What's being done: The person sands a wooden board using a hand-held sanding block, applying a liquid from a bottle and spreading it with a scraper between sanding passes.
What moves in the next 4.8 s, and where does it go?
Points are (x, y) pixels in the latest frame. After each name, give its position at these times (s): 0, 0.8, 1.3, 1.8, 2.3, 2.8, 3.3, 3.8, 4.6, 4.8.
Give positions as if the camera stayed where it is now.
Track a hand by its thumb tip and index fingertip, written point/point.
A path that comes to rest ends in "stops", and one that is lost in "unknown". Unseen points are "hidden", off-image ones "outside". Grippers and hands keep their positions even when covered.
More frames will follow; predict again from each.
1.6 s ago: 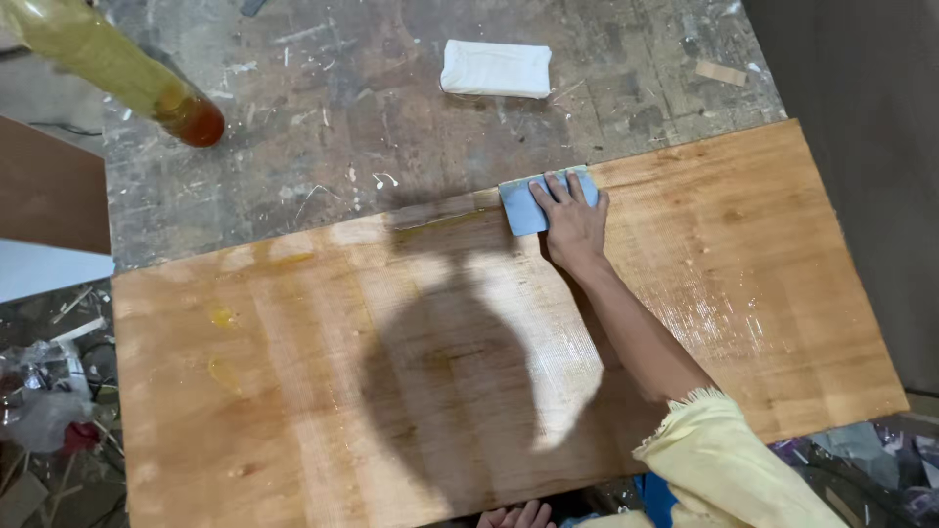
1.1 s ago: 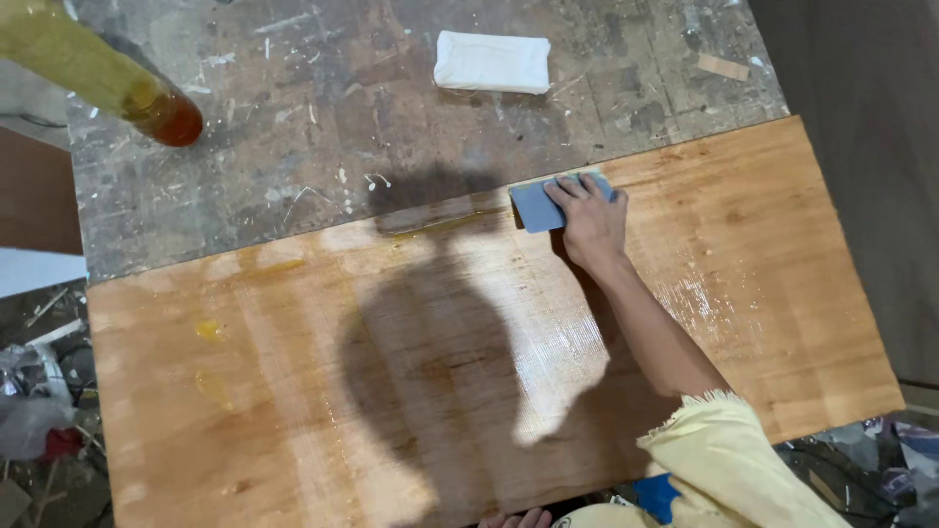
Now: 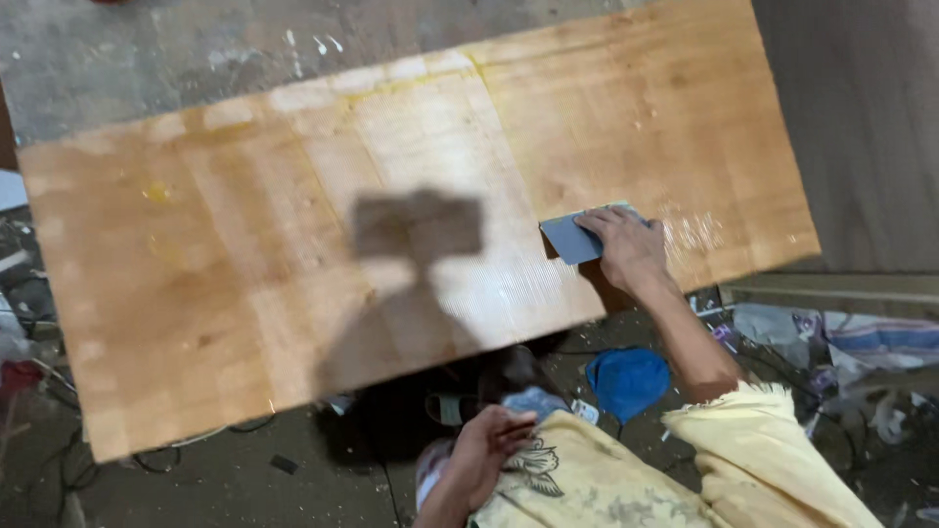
blue-grey flat scraper: (587, 235) (606, 299) (469, 92) (471, 75) (480, 93) (546, 255) (574, 370) (468, 150) (423, 92) (428, 89)
left hand: (507, 417)/(515, 419) (469, 439)/(489, 421) (412, 393)/(437, 380) (413, 394)/(440, 385) (411, 391)/(437, 382) (433, 440)/(452, 428) (439, 494)/(460, 476) (369, 414)/(384, 405) (371, 404)/(403, 402) (370, 403)/(400, 400)
right hand: (605, 251)/(579, 217) (625, 326)/(611, 316) (486, 112)/(456, 76) (486, 92)/(459, 62) (507, 109)/(476, 79) (571, 265)/(542, 241) (600, 375)/(572, 362) (489, 178)/(455, 137) (441, 115)/(413, 76) (445, 117)/(415, 73)

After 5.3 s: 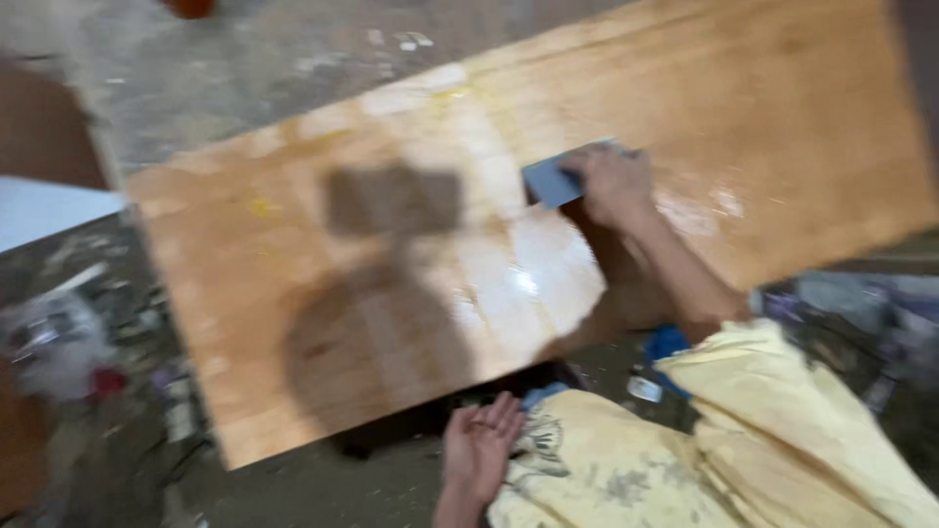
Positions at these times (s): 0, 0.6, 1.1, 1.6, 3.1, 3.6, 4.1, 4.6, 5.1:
blue-grey flat scraper: (569, 175) (662, 352) (534, 157) (458, 96) (568, 292) (599, 344) (436, 134) (424, 128) (426, 104)
left hand: (478, 411)/(484, 415) (497, 490)/(501, 491) (438, 432)/(454, 413) (432, 408)/(456, 406) (459, 471)/(481, 454) (461, 511)/(479, 495) (395, 429)/(420, 416) (388, 414)/(422, 411) (390, 414)/(423, 411)
right hand: (576, 199)/(557, 167) (706, 346)/(654, 333) (564, 184)/(530, 149) (469, 125)/(442, 84) (597, 305)/(559, 277) (629, 363)/(599, 344) (460, 151)/(424, 118) (440, 142)/(411, 108) (445, 130)/(414, 94)

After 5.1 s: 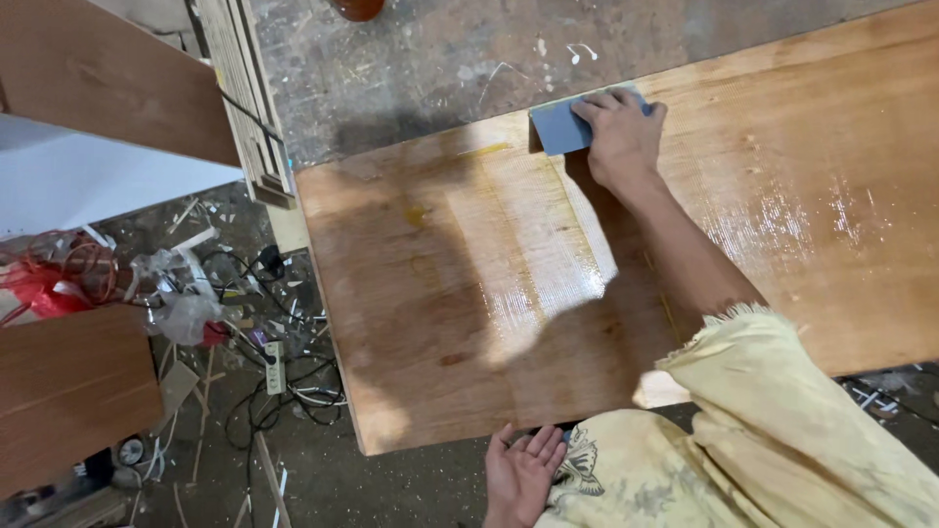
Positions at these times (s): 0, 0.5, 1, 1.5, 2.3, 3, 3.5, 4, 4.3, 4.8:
blue-grey flat scraper: (584, 120) (614, 210) (673, 380) (703, 388) (519, 142) (532, 140) (600, 309) (634, 440) (609, 338) (495, 156)
left hand: (511, 429)/(536, 426) (523, 442)/(533, 450) (534, 511)/(535, 516) (514, 507)/(515, 516) (468, 456)/(487, 446) (471, 450)/(488, 438) (490, 482)/(493, 487) outside/(521, 515) (485, 511)/(511, 483) (453, 422)/(493, 432)
right hand: (601, 149)/(573, 108) (648, 223)/(609, 192) (703, 404)/(668, 364) (722, 423)/(721, 398) (538, 164)/(508, 127) (565, 163)/(531, 129) (633, 323)/(600, 293) (676, 459)/(639, 438) (638, 376)/(614, 340) (516, 178)/(484, 141)

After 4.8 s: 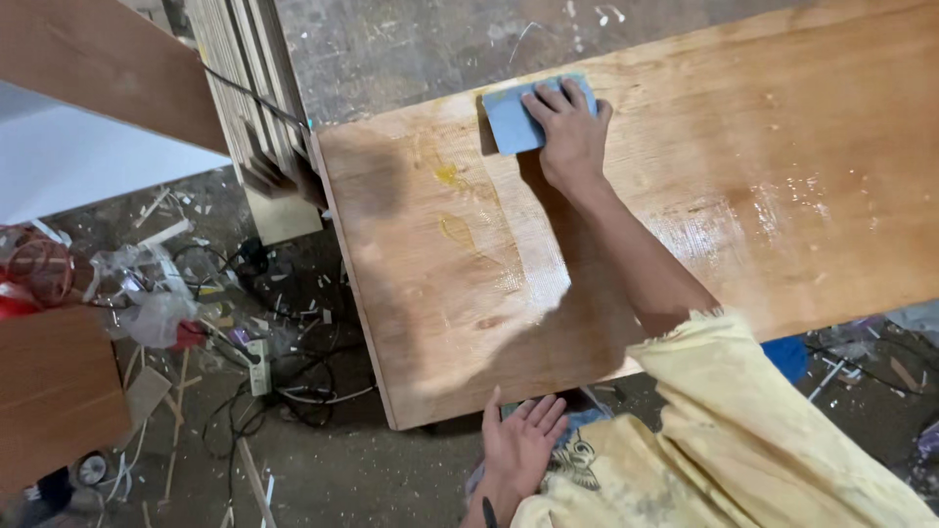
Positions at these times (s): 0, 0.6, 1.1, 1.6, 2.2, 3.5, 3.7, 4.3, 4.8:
blue-grey flat scraper: (537, 114) (538, 101) (546, 172) (595, 314) (594, 343) (563, 339) (580, 398) (605, 252) (491, 125)
left hand: (499, 391)/(532, 403) (504, 380)/(540, 403) (515, 379)/(537, 395) (537, 374)/(534, 371) (497, 418)/(493, 363) (491, 408)/(460, 356) (491, 408)/(461, 354) (497, 420)/(463, 367) (502, 414)/(477, 370)
right hand: (557, 138)/(526, 99) (554, 126)/(529, 87) (585, 186)/(544, 159) (629, 327)/(594, 305) (627, 364)/(593, 321) (580, 344)/(550, 329) (604, 408)/(574, 392) (609, 296)/(591, 239) (511, 160)/(479, 109)

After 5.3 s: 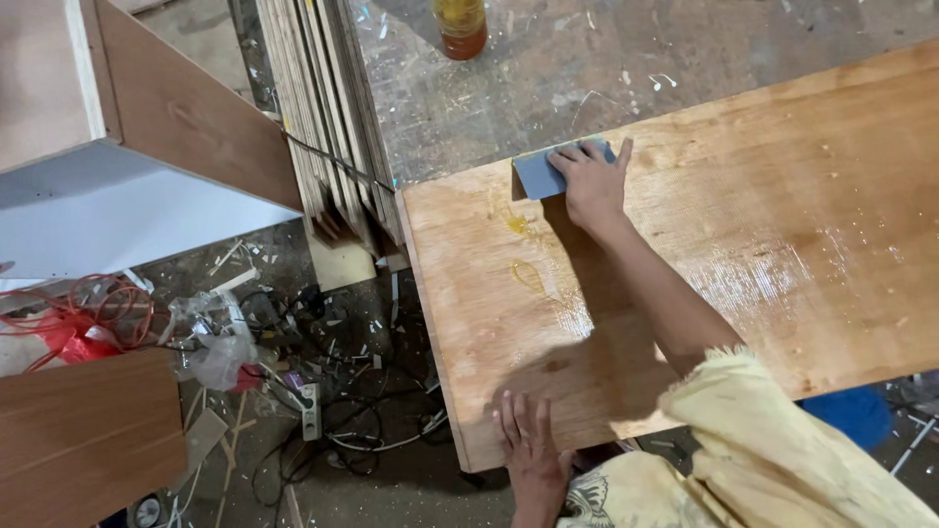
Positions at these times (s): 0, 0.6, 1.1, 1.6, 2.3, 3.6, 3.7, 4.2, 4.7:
blue-grey flat scraper: (562, 169) (566, 186) (552, 175) (567, 227) (642, 428) (506, 186) (504, 186) (507, 179) (544, 277)
left hand: (577, 456)/(549, 403) (577, 454)/(545, 396) (577, 453)/(543, 393) (541, 445)/(565, 402) outside/(567, 499) (496, 474)/(496, 421) (500, 472)/(496, 419) (509, 466)/(494, 411) (485, 481)/(497, 437)
right hand: (577, 189)/(551, 159) (593, 201)/(561, 176) (571, 197)/(541, 163) (606, 227)/(559, 210) (675, 439)/(629, 414) (523, 209)/(492, 176) (522, 208)/(491, 177) (527, 200)/(498, 174) (572, 297)/(537, 270)

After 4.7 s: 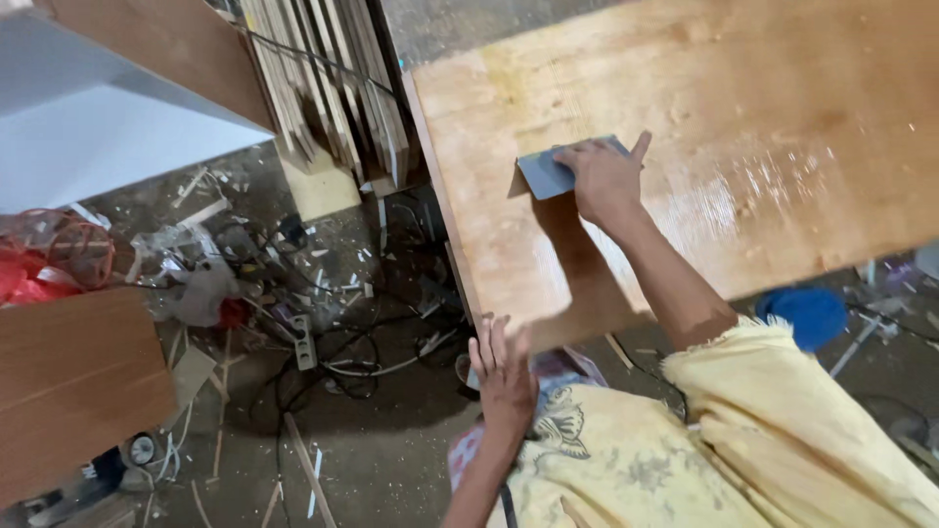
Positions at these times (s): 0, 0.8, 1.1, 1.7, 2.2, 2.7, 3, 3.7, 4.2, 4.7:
blue-grey flat scraper: (565, 167) (644, 384) (657, 299) (478, 82) (487, 82) (492, 87) (536, 206) (609, 352) (492, 164) (559, 180)
left hand: (510, 374)/(525, 328) (531, 444)/(522, 400) (521, 418)/(496, 369) (508, 367)/(480, 318) (506, 365)/(476, 311) (505, 366)/(471, 314) (481, 401)/(440, 355) (423, 481)/(380, 456) (401, 431)/(369, 420) (396, 134)/(319, 85)
right hand: (595, 187)/(557, 161) (667, 399)/(634, 373) (672, 330)/(658, 281) (492, 104)/(464, 66) (501, 103)/(474, 70) (530, 110)/(487, 83) (564, 220)/(527, 199) (629, 384)/(628, 360) (539, 185)/(496, 143) (583, 218)/(558, 150)

